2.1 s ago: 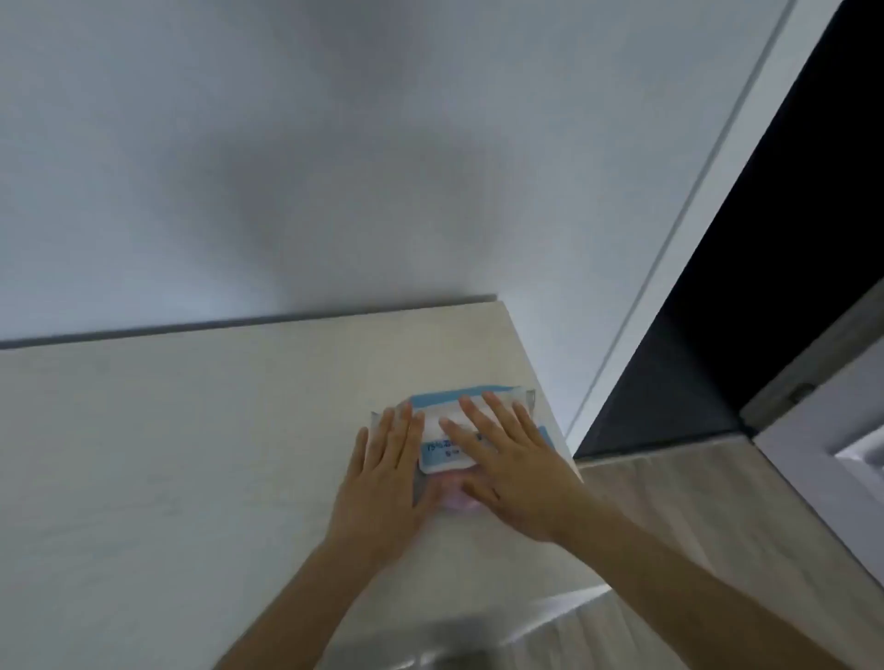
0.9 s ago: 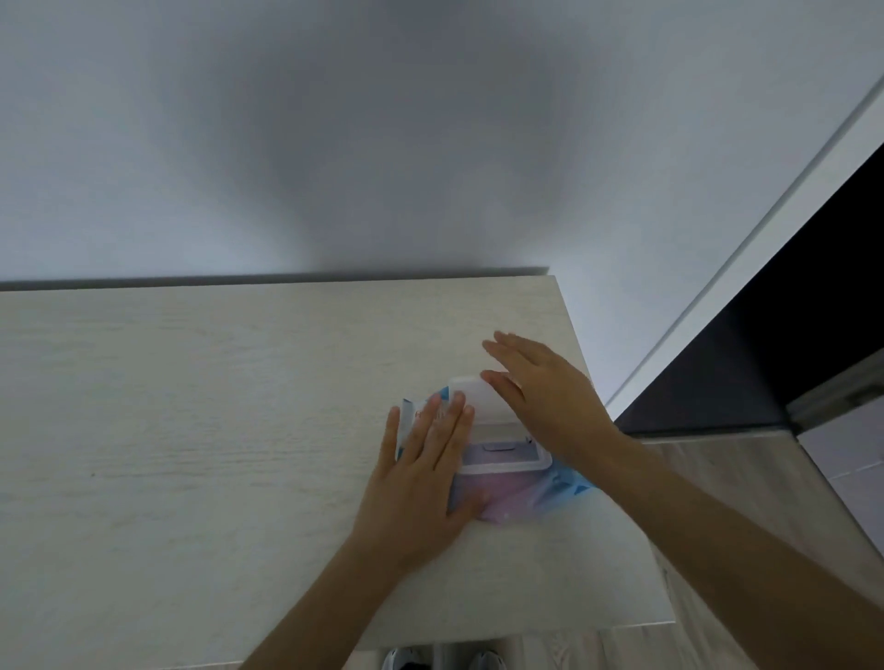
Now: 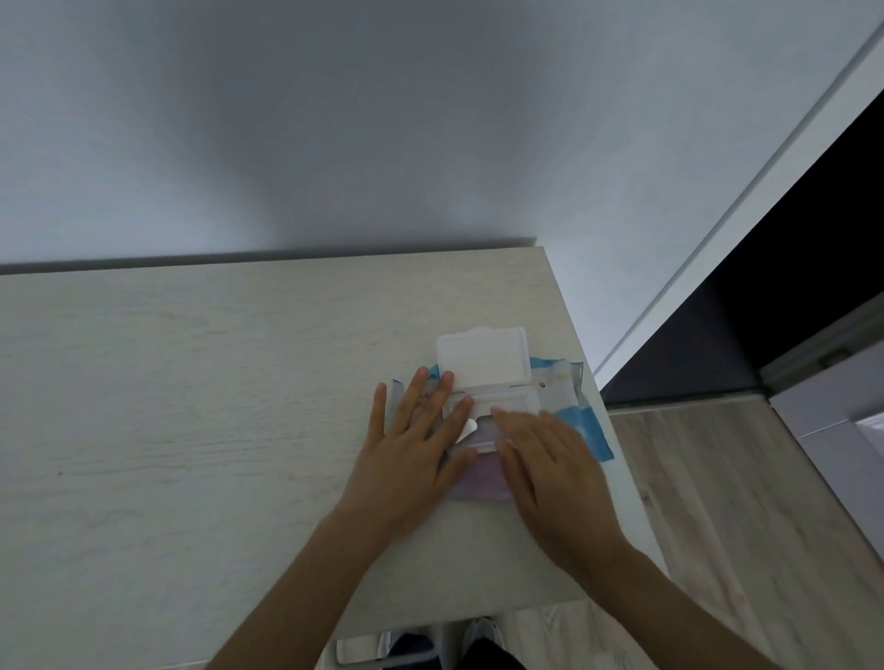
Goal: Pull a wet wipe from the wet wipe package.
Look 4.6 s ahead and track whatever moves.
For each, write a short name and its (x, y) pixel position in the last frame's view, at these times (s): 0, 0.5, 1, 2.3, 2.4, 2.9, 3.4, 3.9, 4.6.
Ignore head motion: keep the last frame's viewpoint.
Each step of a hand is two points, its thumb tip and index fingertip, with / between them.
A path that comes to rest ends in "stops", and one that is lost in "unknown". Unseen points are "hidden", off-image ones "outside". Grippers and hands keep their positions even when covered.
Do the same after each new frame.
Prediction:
right hand: (499, 441)/(495, 415) (471, 449)/(490, 438) (479, 445)/(496, 437) (479, 423)/(487, 419) (482, 408)/(470, 405) (482, 421)/(496, 413) (487, 410)/(495, 405) (460, 411)/(471, 407) (482, 416)/(487, 370)

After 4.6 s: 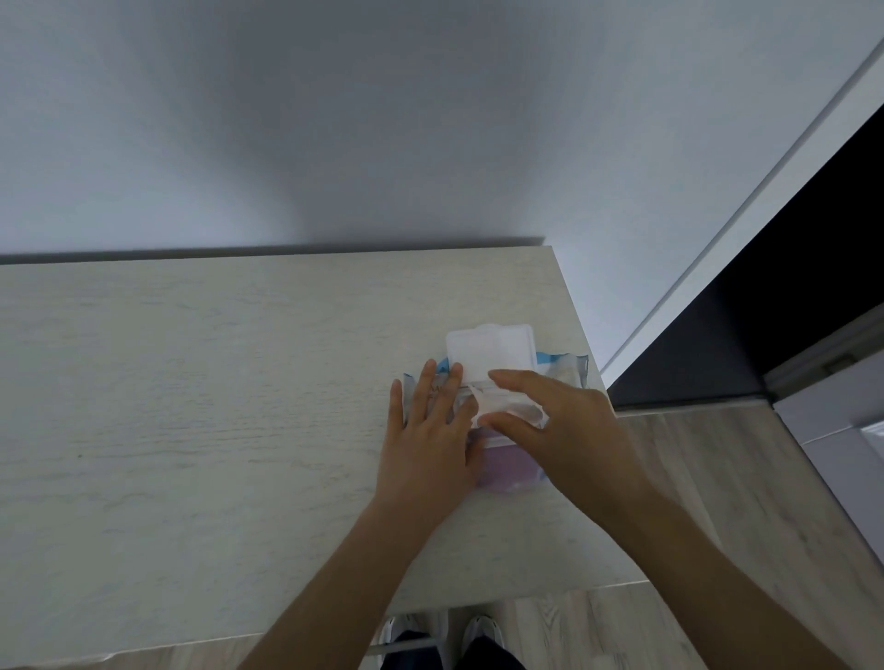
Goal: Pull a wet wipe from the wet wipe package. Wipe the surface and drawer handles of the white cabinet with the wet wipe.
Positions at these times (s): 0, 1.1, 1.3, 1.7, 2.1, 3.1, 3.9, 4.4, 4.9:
white wet wipe: (504, 405) (649, 369) (652, 375) (631, 364) (555, 406) outside outside outside (322, 644)
left hand: (480, 432)/(462, 395) (532, 445)/(497, 441) (524, 389)/(498, 382) (519, 430)/(498, 432) (515, 480)/(484, 440) outside/(307, 602) outside/(284, 586) outside/(283, 593) outside/(284, 591)
right hand: (490, 406)/(496, 363) (661, 283)/(667, 297) (677, 296)/(679, 307) (650, 292)/(645, 296) (578, 378)/(580, 354) outside unknown

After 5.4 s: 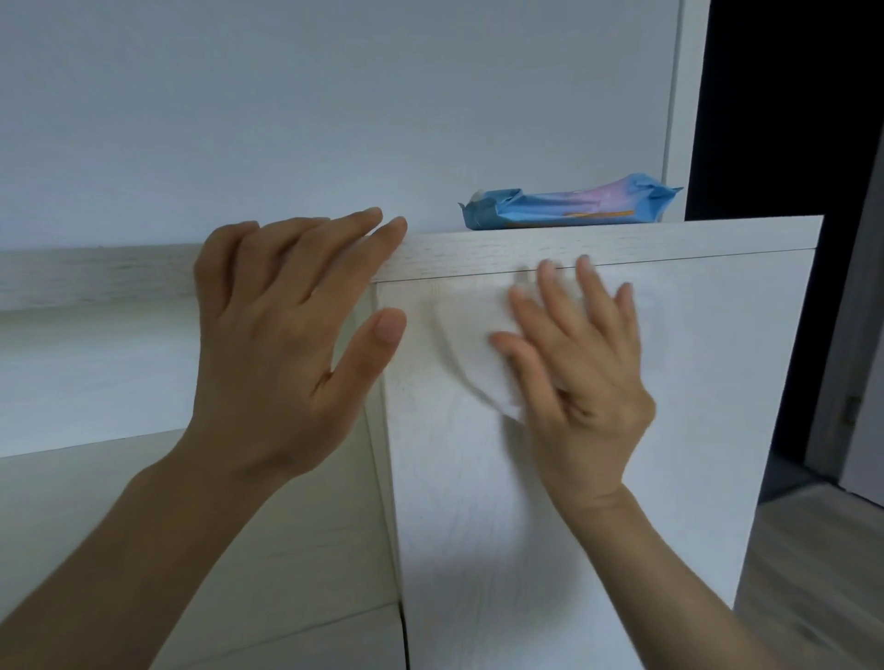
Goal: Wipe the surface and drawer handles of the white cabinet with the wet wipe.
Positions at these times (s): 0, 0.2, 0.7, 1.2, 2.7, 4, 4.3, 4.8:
white wet wipe: (486, 343) (456, 349) (441, 352) (442, 358) (513, 348) (496, 362) (510, 358) (582, 365)
left hand: (398, 279)/(392, 227) (397, 280)/(394, 227) (394, 281)/(395, 223) (393, 274)/(396, 221) (396, 288)/(395, 234) (398, 282)/(394, 231) (400, 290)/(395, 232) (407, 303)/(407, 224)
right hand: (514, 318)/(530, 281) (484, 312)/(493, 277) (454, 323)/(468, 291) (448, 319)/(458, 289) (520, 321)/(528, 291) (512, 322)/(503, 295) (528, 322)/(526, 293) (587, 316)/(593, 287)

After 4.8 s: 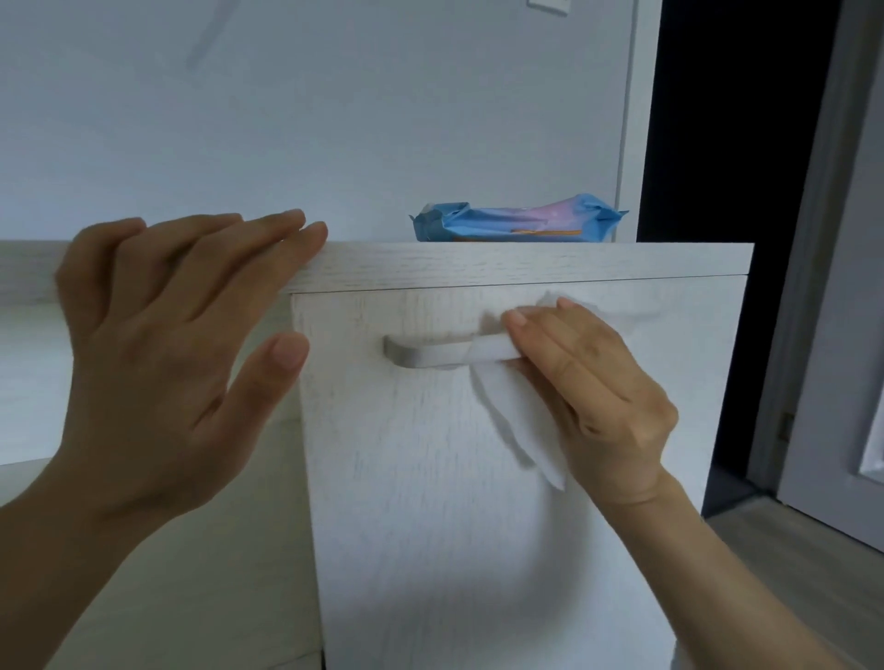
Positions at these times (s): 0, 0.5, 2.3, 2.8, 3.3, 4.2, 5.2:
white wet wipe: (518, 387) (434, 375) (492, 389) hidden hidden outside outside
right hand: (524, 335)/(530, 305) (437, 342)/(455, 313) (502, 336)/(514, 305) unknown

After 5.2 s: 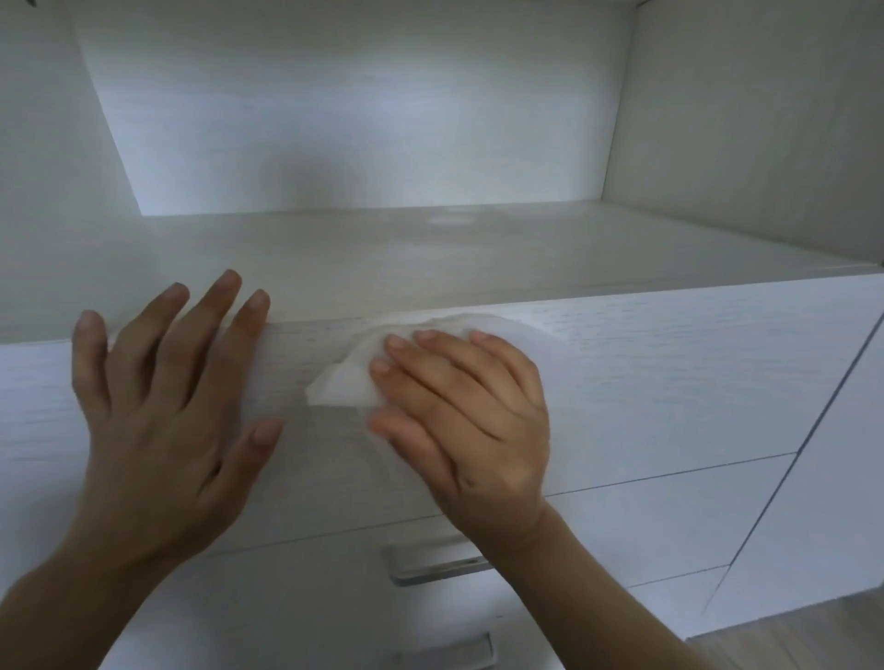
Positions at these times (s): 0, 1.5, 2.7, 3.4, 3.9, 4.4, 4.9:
white wet wipe: (380, 370) (434, 412) (452, 414) (355, 383) (424, 414) (411, 414) (426, 410)
right hand: (382, 384)/(388, 359) (425, 370)/(439, 336) (444, 372)/(458, 342) (368, 377)/(369, 348) (412, 375)/(418, 346) (403, 370)/(420, 334) (423, 366)/(436, 332)

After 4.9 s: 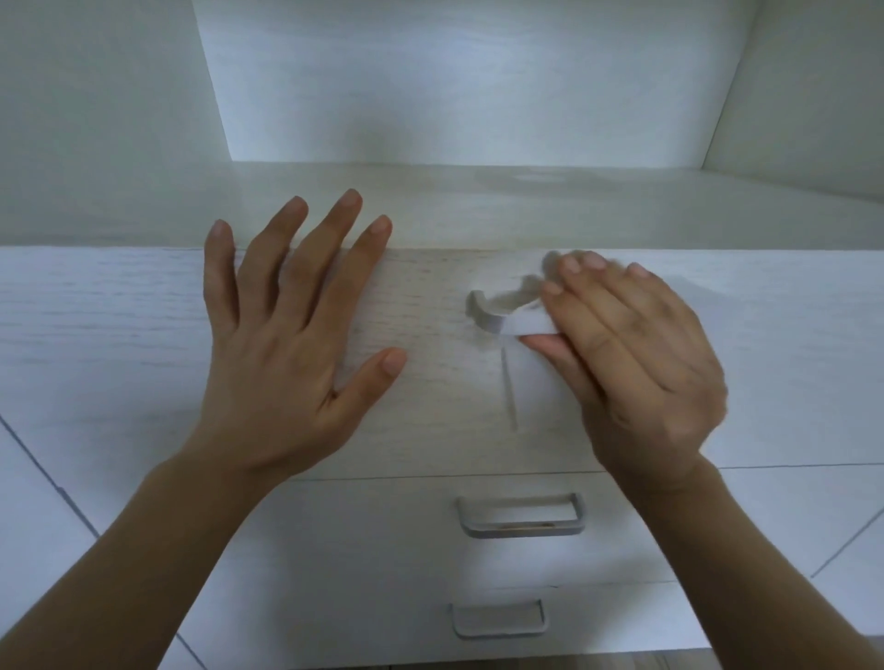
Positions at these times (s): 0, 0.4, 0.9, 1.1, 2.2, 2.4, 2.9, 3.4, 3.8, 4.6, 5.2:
white wet wipe: (536, 356) (519, 359) (454, 325) (588, 357) (496, 523) (512, 526) (447, 548) (468, 536) (497, 537) (472, 544) (482, 540)
left hand: (407, 322)/(376, 211) (405, 322)/(375, 212) (404, 320)/(371, 207) (403, 321)/(369, 210) (387, 504)/(361, 420) (388, 505)/(361, 421) (384, 508)/(360, 428) (382, 504)/(354, 427) stops
right hand: (536, 310)/(558, 272) (516, 317)/(530, 278) (477, 308)/(479, 277) (597, 317)/(611, 280) (511, 534)/(513, 509) (542, 546)/(545, 507) (461, 513)/(471, 487) (475, 526)/(486, 504) (520, 522)/(529, 502) (501, 522)/(505, 509) (501, 529)/(518, 520)

